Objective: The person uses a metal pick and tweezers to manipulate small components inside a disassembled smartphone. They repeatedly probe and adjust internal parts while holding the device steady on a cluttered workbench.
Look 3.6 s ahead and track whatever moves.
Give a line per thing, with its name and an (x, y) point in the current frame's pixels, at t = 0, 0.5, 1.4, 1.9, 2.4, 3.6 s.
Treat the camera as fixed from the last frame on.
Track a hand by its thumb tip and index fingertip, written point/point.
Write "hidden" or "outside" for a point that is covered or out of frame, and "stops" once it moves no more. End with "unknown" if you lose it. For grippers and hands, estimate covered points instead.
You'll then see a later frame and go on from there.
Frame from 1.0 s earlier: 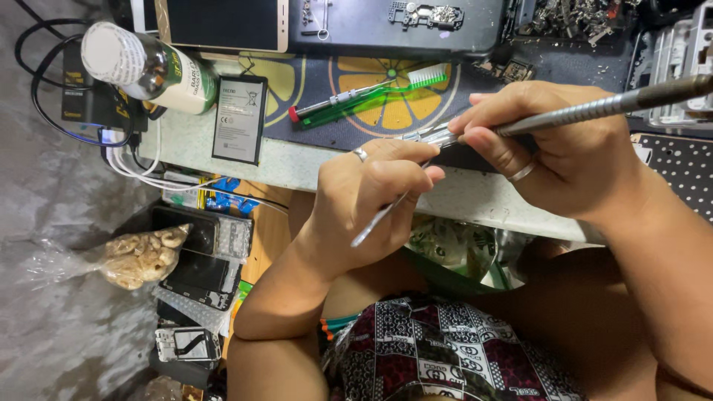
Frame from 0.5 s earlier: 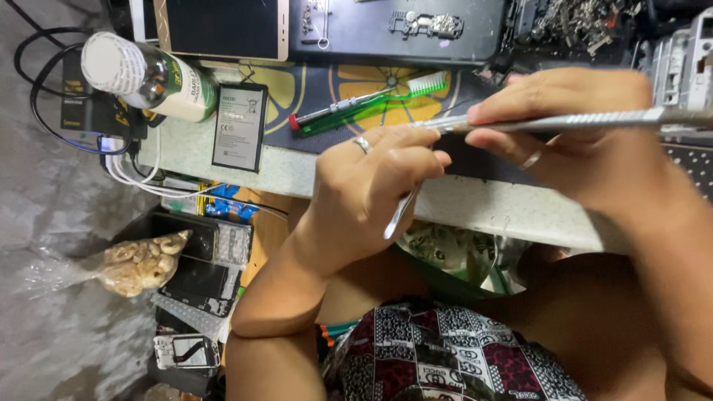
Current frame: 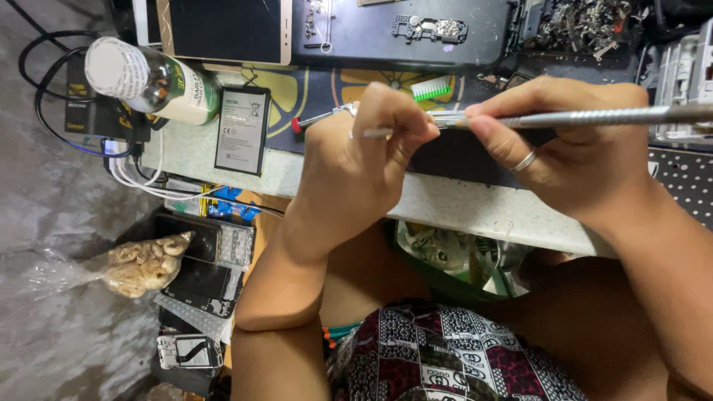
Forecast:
long silver metal pick: (585, 117) (596, 127) (589, 132) (601, 94) (637, 72) (620, 60)
thin metal tweezers: (381, 133) (399, 193) (395, 147) (394, 129) (400, 116) (422, 84)
disassembled silver smartphone: (446, 117) (448, 114) (445, 114) (452, 115) (457, 116) (470, 92)
left hand: (427, 122)/(405, 124) (436, 151)/(433, 151) (443, 129)/(425, 123) (438, 117)/(423, 110) (446, 112)/(422, 106) (460, 85)/(431, 83)
right hand: (478, 120)/(489, 111) (469, 122)/(478, 115) (478, 135)/(487, 113) (532, 108)/(540, 94) (577, 81)/(566, 63) (500, 88)/(517, 80)

